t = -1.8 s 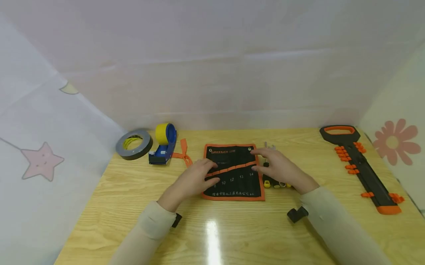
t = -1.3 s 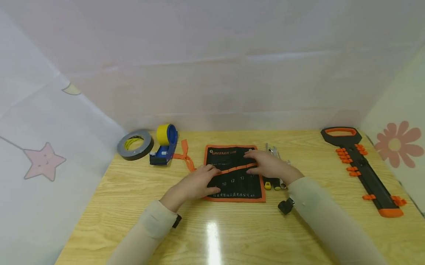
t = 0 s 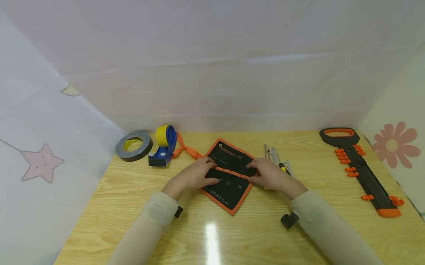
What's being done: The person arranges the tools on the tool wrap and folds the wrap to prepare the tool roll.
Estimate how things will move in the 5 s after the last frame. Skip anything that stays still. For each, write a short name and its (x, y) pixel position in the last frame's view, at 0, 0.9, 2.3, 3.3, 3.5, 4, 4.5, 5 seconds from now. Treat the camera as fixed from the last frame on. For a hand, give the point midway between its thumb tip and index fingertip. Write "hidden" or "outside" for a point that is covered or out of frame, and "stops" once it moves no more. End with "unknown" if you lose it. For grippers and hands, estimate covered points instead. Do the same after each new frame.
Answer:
large black-handled screwdriver: (267, 168) (267, 168) (267, 168) (267, 168) (267, 168) (267, 168) (257, 167) (250, 167)
left hand: (213, 174) (210, 187) (213, 176) (211, 181) stops
right hand: (242, 174) (238, 166) (240, 175) (240, 173) (247, 170) (261, 177) (258, 179) (259, 180)

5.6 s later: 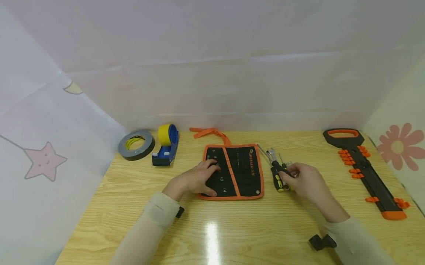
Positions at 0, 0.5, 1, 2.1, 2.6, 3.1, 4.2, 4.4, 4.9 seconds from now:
large black-handled screwdriver: (276, 165) (275, 171) (273, 185) (253, 187) (243, 189) stops
right hand: (277, 175) (283, 177) (279, 180) (260, 187) (251, 190) (245, 188) (272, 181) (271, 183) (272, 185)

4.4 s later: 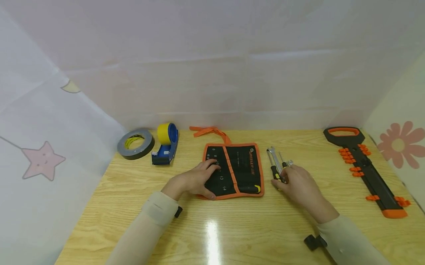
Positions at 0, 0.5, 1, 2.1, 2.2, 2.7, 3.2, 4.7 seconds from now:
small black and yellow screwdriver: (274, 169) (274, 170) (277, 167) (267, 170) (266, 172) (261, 177) (252, 177) (240, 178)
right hand: (272, 182) (272, 184) (278, 180) (274, 173) (273, 172) (267, 175) (259, 177) (246, 176)

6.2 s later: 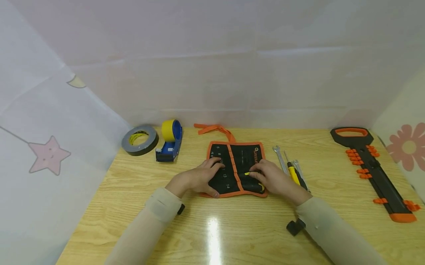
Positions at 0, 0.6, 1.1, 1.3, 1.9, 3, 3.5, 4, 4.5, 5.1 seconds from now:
silver combination wrench: (284, 166) (284, 166) (284, 166) (283, 166) (283, 165) (284, 162) (283, 158) (262, 167) (258, 167) (254, 169)
right hand: (245, 175) (245, 175) (268, 166) (276, 168) (278, 173) (282, 163) (284, 159) (265, 165) (261, 169) (257, 170)

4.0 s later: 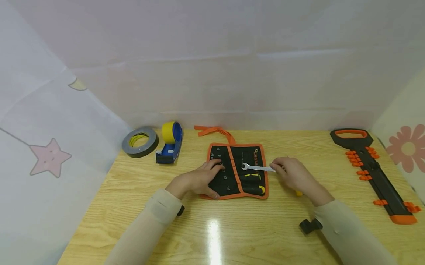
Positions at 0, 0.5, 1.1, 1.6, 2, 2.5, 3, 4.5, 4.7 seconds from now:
silver combination wrench: (262, 169) (258, 169) (254, 170) (248, 171) (243, 171) (239, 170) stops
right hand: (265, 167) (261, 171) (257, 172) (256, 171) (251, 171) (243, 170) (248, 170) (245, 171) (248, 168)

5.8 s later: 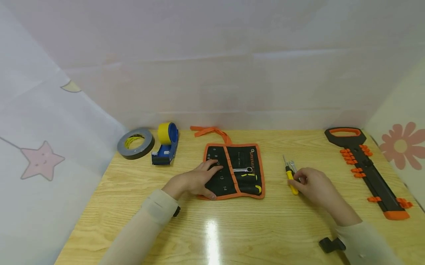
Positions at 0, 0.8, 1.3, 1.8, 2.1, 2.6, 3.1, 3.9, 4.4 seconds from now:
yellow-handled screwdriver: (290, 174) (284, 174) (284, 171) (277, 166) (270, 165) (258, 165) (254, 163) (242, 161) (238, 162)
right hand: (286, 183) (284, 186) (284, 181) (279, 175) (273, 172) (262, 167) (257, 163) (246, 160) (242, 162)

